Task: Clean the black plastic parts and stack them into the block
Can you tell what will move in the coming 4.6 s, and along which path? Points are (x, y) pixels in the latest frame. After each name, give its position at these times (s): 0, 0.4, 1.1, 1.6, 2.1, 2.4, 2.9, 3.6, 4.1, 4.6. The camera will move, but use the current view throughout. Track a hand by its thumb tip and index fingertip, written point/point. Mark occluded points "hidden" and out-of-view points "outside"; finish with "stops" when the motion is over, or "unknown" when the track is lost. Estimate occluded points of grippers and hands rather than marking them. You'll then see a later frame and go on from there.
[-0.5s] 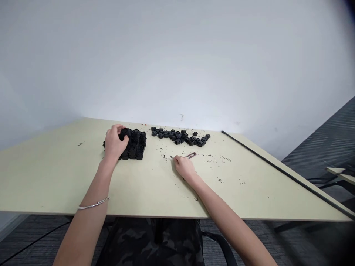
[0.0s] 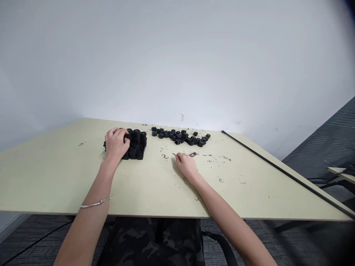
slim metal craft knife: (175, 155) (181, 152) (194, 145) (194, 140) (187, 147) (180, 154) (182, 163) (186, 159) stops
small black plastic part: hidden hidden hidden (192, 140) (186, 145) (169, 147) (171, 156) (165, 155) stops
small black plastic part: hidden hidden hidden (190, 142) (182, 147) (166, 152) (169, 161) stops
left hand: (126, 139)/(129, 135) (124, 141)/(129, 133) (132, 140)/(136, 131) (133, 140)/(138, 132) (137, 141)/(142, 134) (160, 153)/(163, 142) (168, 165)/(175, 151) (167, 165)/(168, 150) (166, 165)/(169, 150) (164, 162)/(168, 150)
right hand: (177, 156)/(177, 159) (182, 153)/(181, 155) (197, 148)/(194, 143) (196, 145)/(192, 142) (185, 148)/(184, 147) (170, 152)/(171, 151) (174, 157)/(176, 156) (181, 149)/(178, 151) (181, 154)/(179, 152) (181, 153)/(178, 152)

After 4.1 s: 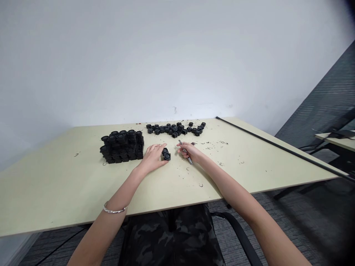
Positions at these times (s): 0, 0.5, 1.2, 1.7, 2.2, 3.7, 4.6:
slim metal craft knife: (186, 152) (185, 151) (179, 147) (175, 151) (174, 152) stops
small black plastic part: (168, 157) (169, 157) (185, 170) stops
left hand: (167, 160)/(167, 145) (165, 158)/(167, 146) (164, 155)/(166, 147) (161, 149)/(163, 142) (164, 149)/(166, 144) stops
right hand: (180, 147)/(178, 145) (179, 146)/(177, 145) (178, 141)/(174, 147) (172, 149)/(172, 153) (169, 152)/(172, 156) (169, 153)/(168, 146) (169, 153)/(167, 146)

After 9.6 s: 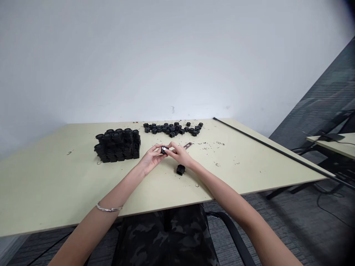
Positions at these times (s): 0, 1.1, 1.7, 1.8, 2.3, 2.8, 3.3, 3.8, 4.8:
slim metal craft knife: (169, 151) (167, 152) (177, 144) (175, 144) (171, 145) (171, 145) (171, 145) (174, 144) (167, 148)
small black plastic part: (164, 150) (164, 148) (156, 141) (154, 139) (126, 134) (124, 135) (125, 135) hidden hidden
small black plastic part: (180, 170) (180, 170) (180, 170) (180, 170) (180, 170) (180, 170) (180, 170) (180, 170) (159, 145)
left hand: (162, 149)/(163, 146) (162, 148)/(164, 145) (157, 141)/(156, 135) (155, 142)/(153, 134) (131, 142)/(136, 138) (127, 143)/(133, 139) (129, 142)/(135, 135) (174, 174)/(182, 167) (163, 148)/(158, 143)
right hand: (166, 151)/(168, 151) (165, 152)/(166, 149) (174, 139)/(172, 144) (174, 140)/(172, 146) (171, 143)/(169, 150) (171, 144)/(168, 150) (170, 143)/(168, 150) (171, 143)/(171, 147) (167, 147)/(165, 153)

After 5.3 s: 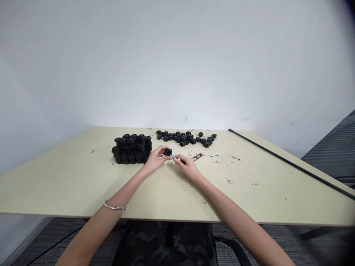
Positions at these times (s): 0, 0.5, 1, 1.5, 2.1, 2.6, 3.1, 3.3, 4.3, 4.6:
slim metal craft knife: (175, 158) (175, 159) (175, 159) (175, 161) (175, 161) (177, 159) (177, 159) (177, 158) (182, 151) (180, 153)
small black plastic part: (168, 152) (168, 152) (167, 155) (170, 157) (169, 155) (170, 156) (170, 156) (170, 157) (137, 137) (135, 137)
left hand: (171, 157)/(169, 150) (171, 157)/(169, 150) (172, 158)/(169, 153) (171, 160)/(172, 154) (170, 158)/(173, 151) (170, 160)/(173, 153) (172, 159)/(172, 153) (171, 158)/(172, 154) (144, 139)/(144, 132) (140, 142)/(141, 136)
right hand: (175, 159)/(172, 160) (175, 159)/(173, 160) (174, 159)/(173, 163) (174, 161)/(172, 156) (174, 161)/(172, 158) (174, 160)/(173, 159) (176, 160)/(173, 159) (176, 159)/(173, 159) (182, 154)/(177, 154) (180, 155)/(176, 155)

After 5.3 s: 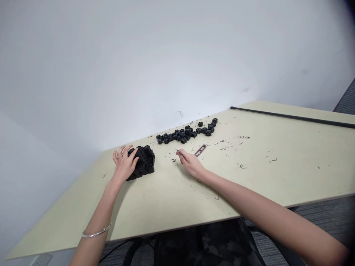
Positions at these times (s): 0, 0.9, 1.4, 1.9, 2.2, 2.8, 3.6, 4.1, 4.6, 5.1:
slim metal craft knife: (180, 152) (179, 152) (185, 145) (200, 144) (201, 146) (192, 151) (180, 158) (179, 157) (179, 158) (179, 163)
small black plastic part: hidden hidden hidden hidden (179, 133) (176, 150) (171, 157) (172, 155) stops
left hand: (136, 157)/(138, 150) (140, 158)/(142, 147) (171, 155)/(173, 142) (189, 141)/(185, 128) (185, 142)/(184, 131) (175, 148)/(177, 146) (169, 153)/(171, 154) (168, 152)/(170, 151) stops
right hand: (179, 155)/(176, 156) (181, 156)/(176, 155) (185, 148)/(180, 143) (196, 146)/(196, 142) (198, 148)/(198, 143) (190, 141)/(184, 148) (178, 157)/(183, 165) (179, 156)/(184, 164) (178, 156)/(184, 166) (175, 159)/(180, 169)

